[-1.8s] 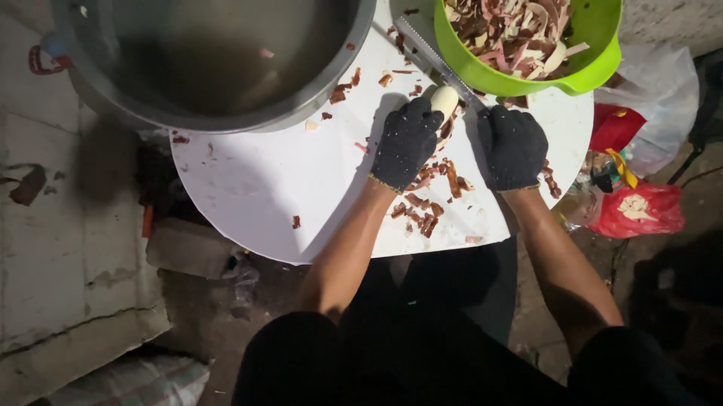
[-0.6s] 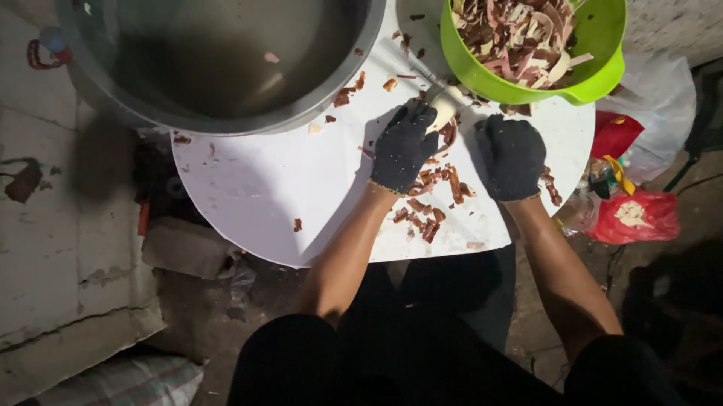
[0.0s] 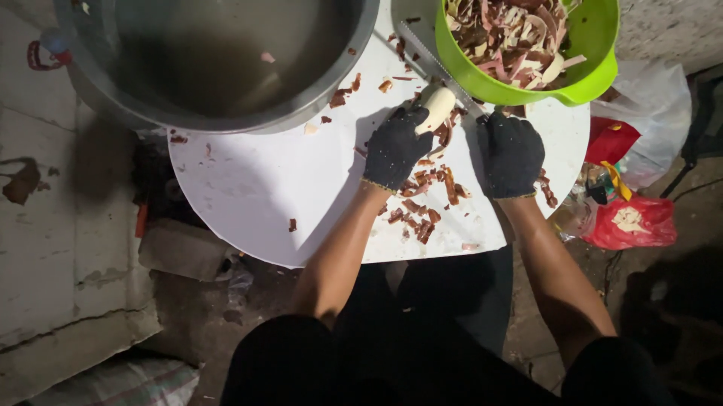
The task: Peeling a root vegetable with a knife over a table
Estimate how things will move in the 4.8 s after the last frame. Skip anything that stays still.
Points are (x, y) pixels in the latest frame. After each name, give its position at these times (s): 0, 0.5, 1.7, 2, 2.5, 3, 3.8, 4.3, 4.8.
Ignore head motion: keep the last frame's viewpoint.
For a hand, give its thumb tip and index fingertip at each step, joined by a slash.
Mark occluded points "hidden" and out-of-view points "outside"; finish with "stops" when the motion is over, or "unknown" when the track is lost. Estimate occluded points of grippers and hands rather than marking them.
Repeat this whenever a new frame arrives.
long serrated knife: (446, 77) (430, 97) (436, 91) (445, 76) (421, 100) (442, 79) (441, 74) stops
left hand: (431, 131)/(426, 108) (432, 131)/(430, 108) (434, 127)/(433, 119) (445, 127)/(428, 102) (449, 123)/(424, 112) (437, 131)/(425, 115) (442, 128)/(423, 114) (448, 129)/(436, 116) (440, 127)/(426, 112)
right hand: (480, 122)/(492, 125) (470, 130)/(482, 130) (474, 127)/(487, 127) (484, 121)/(492, 123) (466, 131)/(477, 130) (481, 119)/(493, 124) stops

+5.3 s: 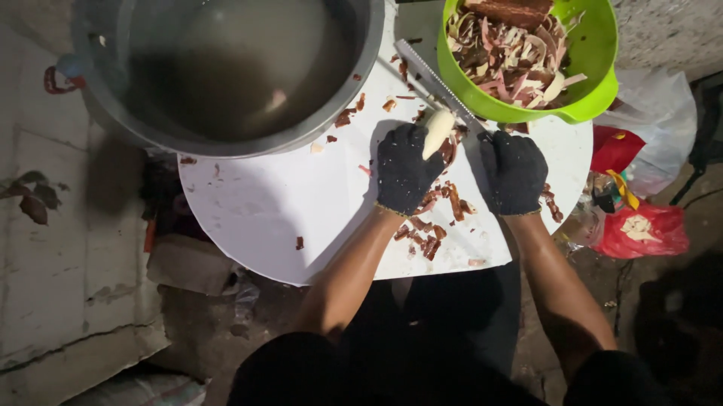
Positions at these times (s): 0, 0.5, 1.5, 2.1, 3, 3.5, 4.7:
long serrated knife: (445, 96) (439, 105) (444, 97) (443, 94) (438, 100) (436, 102) (428, 112)
right hand: (482, 139)/(494, 147) (479, 143)/(490, 151) (478, 135)/(491, 149) (480, 136)/(493, 147) (478, 138)/(491, 147) (479, 142)/(490, 152) (466, 144)/(481, 150)

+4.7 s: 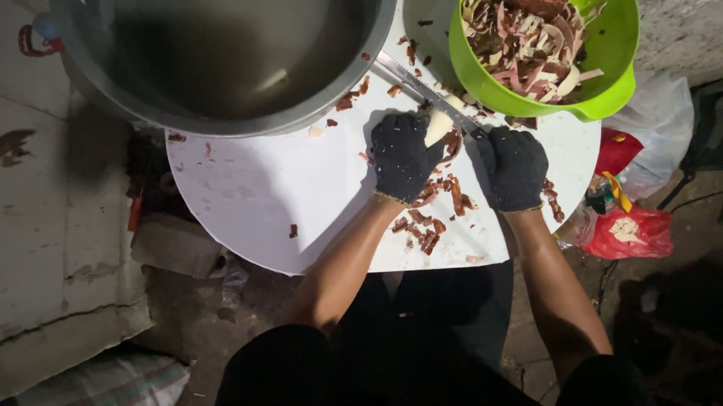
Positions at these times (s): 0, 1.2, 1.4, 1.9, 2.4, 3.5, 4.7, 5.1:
long serrated knife: (437, 100) (450, 81) (444, 96) (452, 87) (448, 85) (438, 99) (445, 85) (447, 85)
left hand: (443, 134)/(424, 122) (446, 140)/(423, 133) (445, 140)/(421, 136) (439, 135)/(426, 119) (430, 137)/(431, 118) (438, 145)/(438, 142) (448, 130)/(424, 112) (451, 132)/(425, 110)
right hand: (475, 136)/(489, 144) (489, 131)/(497, 142) (477, 135)/(490, 147) (485, 127)/(500, 144) (487, 131)/(497, 140) (478, 135)/(491, 144) (484, 129)/(497, 143) (479, 129)/(494, 144)

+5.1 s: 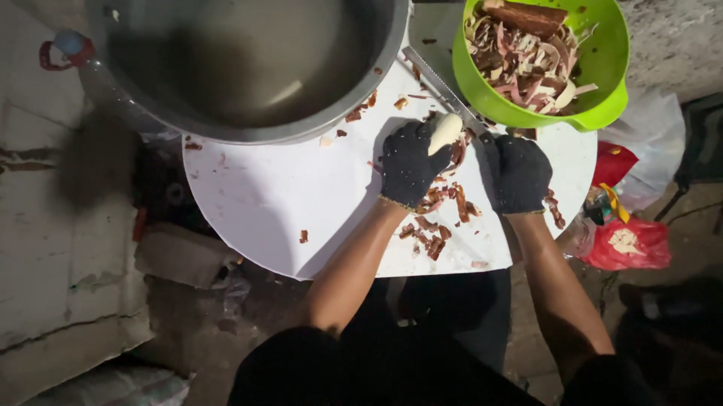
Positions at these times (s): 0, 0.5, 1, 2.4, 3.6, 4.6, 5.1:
long serrated knife: (452, 99) (449, 98) (454, 96) (457, 98) (459, 101) (469, 104) (432, 147)
left hand: (456, 142)/(431, 122) (455, 146)/(427, 128) (449, 149)/(431, 128) (435, 154)/(430, 122) (435, 149)/(441, 124) (444, 138)/(427, 110) (454, 154)/(445, 122)
right hand: (483, 140)/(497, 154) (486, 144)/(498, 156) (493, 143)/(504, 156) (495, 144)/(504, 153) (499, 142)/(507, 154) (503, 150)/(506, 144) (486, 165)/(491, 148)

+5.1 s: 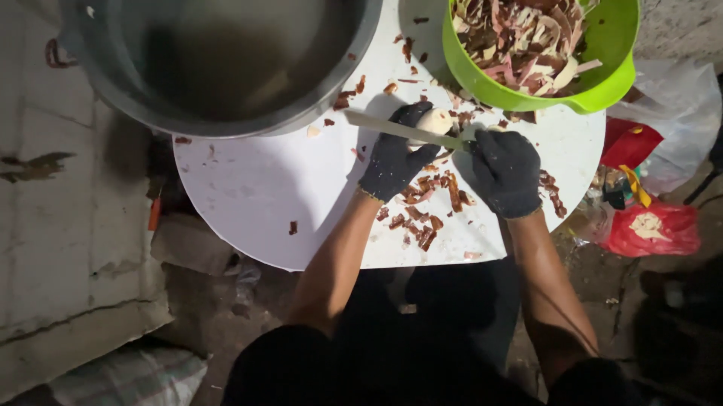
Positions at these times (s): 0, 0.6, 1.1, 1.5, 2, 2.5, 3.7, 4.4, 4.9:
peeled white cassava piece: (430, 126) (434, 132) (433, 133) (430, 126) (428, 127) (418, 117) (433, 122) stops
long serrated knife: (416, 134) (422, 123) (422, 122) (461, 95) (540, 69) (555, 110) (472, 116) (490, 117) (425, 122)
left hand: (440, 141)/(430, 107) (442, 145)/(438, 114) (447, 148)/(439, 121) (442, 136)/(429, 106) (442, 134)/(427, 111) (429, 128)/(410, 101) (437, 136)/(425, 105) (445, 132)/(427, 102) (445, 133)/(420, 122)
right hand: (473, 152)/(477, 134) (478, 147)/(483, 127) (477, 146)/(482, 128) (495, 143)/(501, 122) (517, 133)/(501, 139) (498, 169)/(482, 179) (487, 160)/(494, 140) (504, 162)/(503, 144) (481, 168)/(482, 165)

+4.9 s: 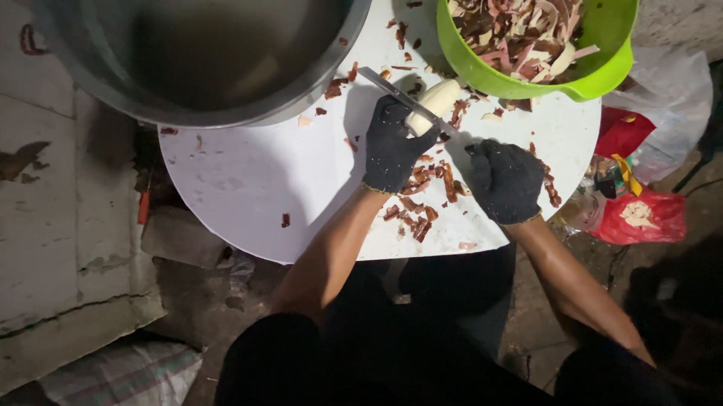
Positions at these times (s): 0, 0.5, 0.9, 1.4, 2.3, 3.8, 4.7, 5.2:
peeled white cassava piece: (433, 107) (425, 111) (423, 115) stops
long serrated knife: (419, 109) (414, 107) (441, 84) (439, 89) (435, 85) (422, 97) (436, 79) (436, 83)
left hand: (440, 121)/(414, 109) (440, 118)/(407, 108) (440, 127)/(402, 124) (441, 129)/(400, 128) (434, 127)/(396, 126) (431, 132)/(392, 126) (428, 135)/(394, 125) (422, 138)/(397, 122)
right hand: (477, 157)/(478, 154) (468, 148)/(476, 155) (476, 136)/(488, 138) (473, 136)/(487, 140) (475, 136)/(488, 140) (465, 138)/(479, 151) (473, 132)/(487, 143) (475, 132)/(487, 144)

